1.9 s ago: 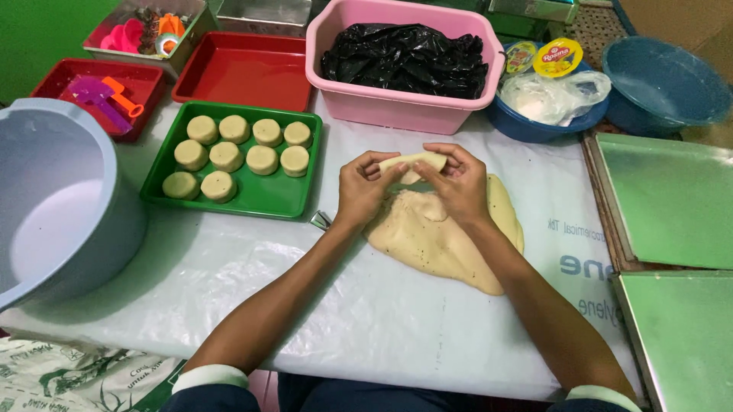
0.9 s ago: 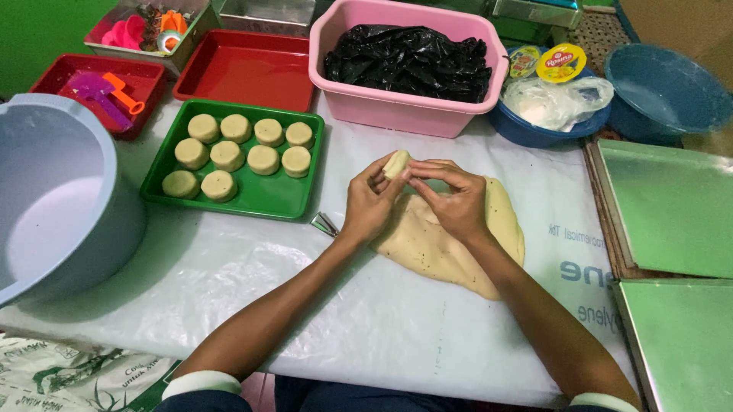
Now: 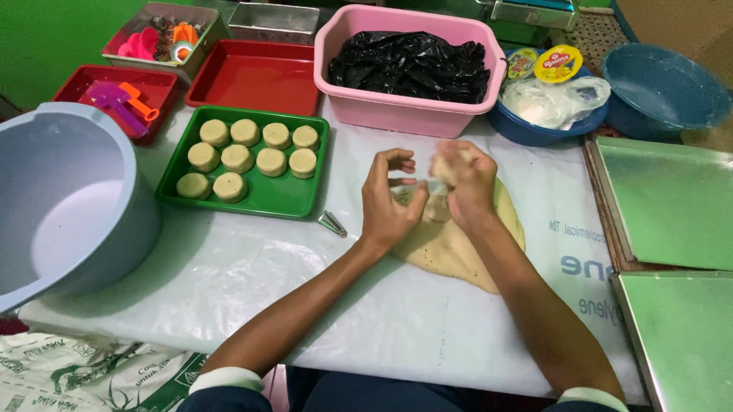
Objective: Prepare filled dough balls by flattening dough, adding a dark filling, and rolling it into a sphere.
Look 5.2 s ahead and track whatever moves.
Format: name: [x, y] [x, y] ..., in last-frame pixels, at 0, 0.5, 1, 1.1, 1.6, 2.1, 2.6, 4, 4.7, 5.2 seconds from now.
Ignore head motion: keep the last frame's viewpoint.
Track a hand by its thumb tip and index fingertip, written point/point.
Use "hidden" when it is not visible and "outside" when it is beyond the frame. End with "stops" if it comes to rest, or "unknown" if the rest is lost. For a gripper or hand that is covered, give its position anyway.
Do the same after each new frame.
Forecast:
round pale dough piece: [447, 166] [463, 177] [410, 188] [406, 190] [399, 189] [396, 195] [405, 197] [402, 192] [414, 189] [415, 210]
left hand: [425, 181]/[410, 154] [411, 171]/[413, 164] [408, 164]/[415, 167] [409, 164]/[414, 155] [406, 162]/[420, 159] [394, 151]/[396, 200] [390, 162]/[431, 177] [419, 168]/[430, 181] [376, 147]/[433, 178] [359, 153]/[418, 139]
right hand: [444, 144]/[445, 147] [454, 140]/[442, 173] [417, 171]/[409, 171] [404, 181]/[391, 152] [440, 170]/[440, 139] [424, 180]/[412, 159] [395, 197]/[399, 164] [424, 187]/[432, 139] [410, 195]/[415, 160] [401, 202]/[398, 209]

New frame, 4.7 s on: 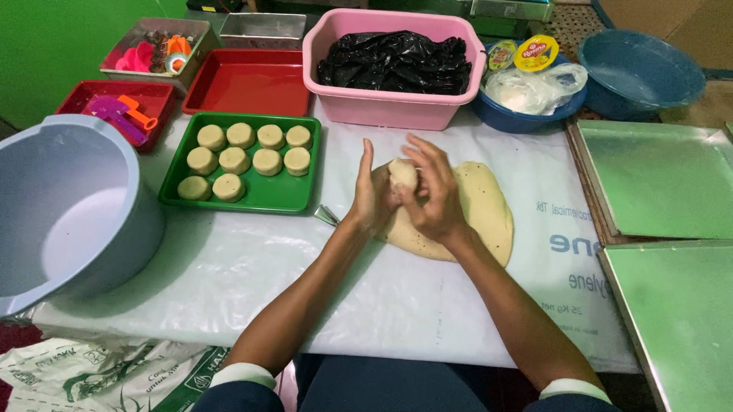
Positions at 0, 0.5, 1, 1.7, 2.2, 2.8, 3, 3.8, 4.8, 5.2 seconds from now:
round pale dough piece: [402, 176] [404, 196] [414, 193] [422, 195] [428, 193] [399, 182] [442, 197] [420, 191] [437, 201] [374, 197]
left hand: [363, 138]/[421, 166] [348, 144]/[404, 129] [385, 185]/[396, 118] [411, 197]/[409, 121] [432, 191]/[410, 128] [414, 191]/[380, 113] [462, 262]/[436, 151] [437, 200]/[408, 127] [447, 231]/[426, 155] [344, 137]/[340, 110]
right hand: [398, 181]/[402, 148] [390, 189]/[389, 196] [420, 167]/[419, 129] [433, 166]/[422, 141] [459, 164]/[435, 117] [431, 181]/[408, 138] [482, 154]/[460, 111] [457, 168]/[423, 136] [441, 212]/[458, 121] [377, 212]/[378, 166]

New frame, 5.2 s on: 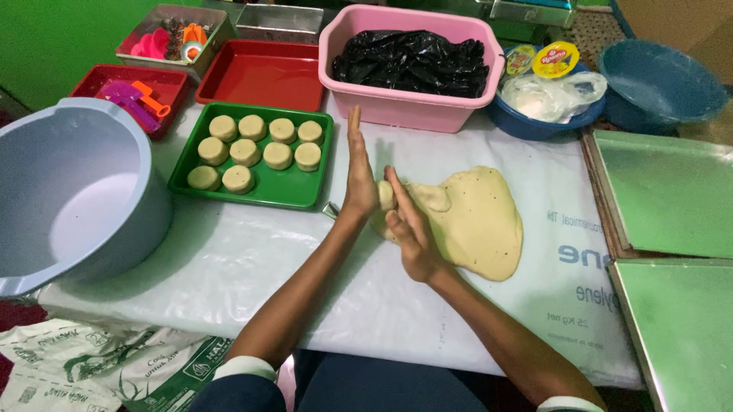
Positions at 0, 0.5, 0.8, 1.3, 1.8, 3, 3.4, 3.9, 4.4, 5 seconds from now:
round pale dough piece: [386, 196] [449, 207] [397, 200] [448, 213] [433, 201] [408, 197] [459, 201] [416, 175] [424, 180] [429, 190]
left hand: [359, 135]/[356, 106] [470, 235]/[460, 148] [374, 148]/[369, 108] [456, 253]/[453, 159] [434, 190]/[417, 134] [395, 161]/[385, 103] [474, 217]/[469, 176] [441, 175]/[436, 167] [429, 177]/[413, 141] [437, 198]/[423, 142]
right hand: [389, 211]/[391, 166] [455, 169]/[439, 136] [412, 203]/[399, 161] [477, 175]/[454, 138] [461, 186]/[452, 135] [421, 199]/[401, 162] [529, 164]/[492, 112] [408, 199]/[417, 147] [407, 196]/[419, 148] [412, 197]/[412, 165]

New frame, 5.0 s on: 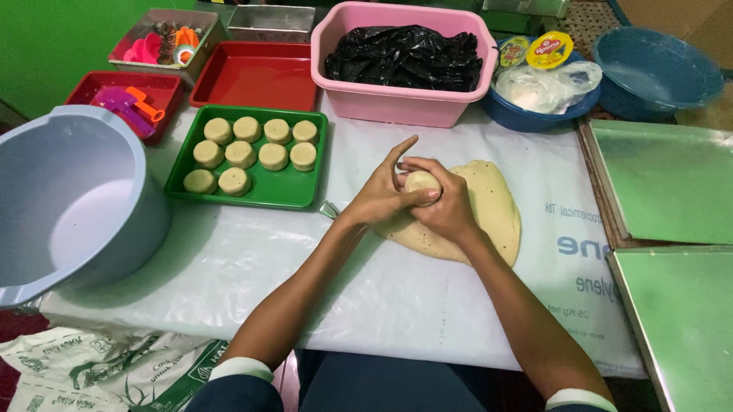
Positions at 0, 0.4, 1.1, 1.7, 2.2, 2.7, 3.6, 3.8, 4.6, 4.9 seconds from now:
round pale dough piece: [421, 187] [419, 189] [424, 186] [425, 188] [426, 185] [422, 192] [422, 191] [415, 186] [411, 176] [429, 167]
left hand: [430, 195]/[415, 139] [428, 185]/[417, 141] [432, 197]/[416, 142] [432, 198]/[422, 153] [434, 194]/[420, 142] [429, 194]/[415, 141] [429, 185]/[412, 140] [419, 168]/[419, 146] [423, 162]/[423, 156] [435, 175]/[438, 169]
right hand: [405, 195]/[403, 162] [404, 204]/[398, 172] [411, 203]/[404, 170] [407, 200]/[409, 180] [413, 199]/[407, 166] [401, 204]/[400, 181] [405, 208]/[404, 176] [395, 208]/[402, 171] [403, 191]/[410, 167] [434, 160]/[427, 168]

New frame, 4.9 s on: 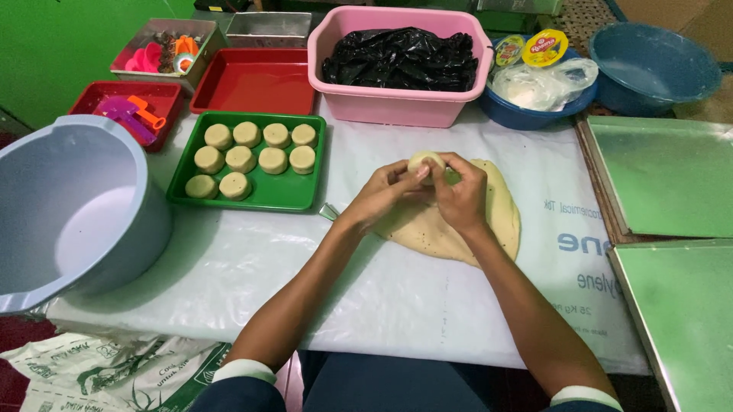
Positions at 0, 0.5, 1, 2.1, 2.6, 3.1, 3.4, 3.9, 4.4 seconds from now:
round pale dough piece: [426, 166] [411, 163] [429, 184] [420, 186] [424, 193] [426, 187] [421, 191] [418, 164] [289, 139]
left hand: [432, 174]/[435, 168] [409, 157]/[410, 154] [434, 191]/[434, 188] [431, 198]/[429, 182] [426, 181]/[421, 159] [433, 197]/[423, 152] [432, 197]/[411, 144] [423, 166]/[394, 130] [402, 176]/[405, 169]
right hand: [431, 160]/[424, 167] [398, 189]/[423, 146] [399, 191]/[410, 171] [408, 201]/[406, 154] [397, 205]/[400, 171] [399, 200]/[404, 173] [401, 203]/[402, 181] [422, 166]/[419, 139] [309, 167]/[296, 113]

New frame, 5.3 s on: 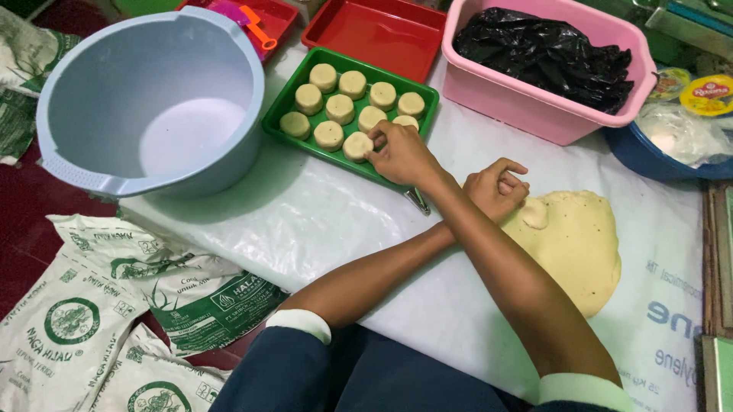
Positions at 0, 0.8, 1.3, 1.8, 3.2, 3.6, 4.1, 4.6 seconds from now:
rough pale dough lump: hidden hidden hidden [499, 193] [540, 189] [560, 195] [570, 196] [563, 184]
left hand: [521, 192]/[523, 176] [494, 154]/[485, 167] [497, 157]/[486, 176] [503, 156]/[494, 174] [523, 170]/[506, 200] [516, 176]/[504, 185] [524, 172]/[522, 175] [521, 155]/[532, 159]
right hand: [370, 158]/[371, 141] [485, 189]/[485, 186] [478, 191]/[486, 198] [487, 185]/[495, 200] [559, 151]/[543, 187] [585, 158]/[562, 193] [600, 163]/[580, 197] [596, 163]/[568, 167]

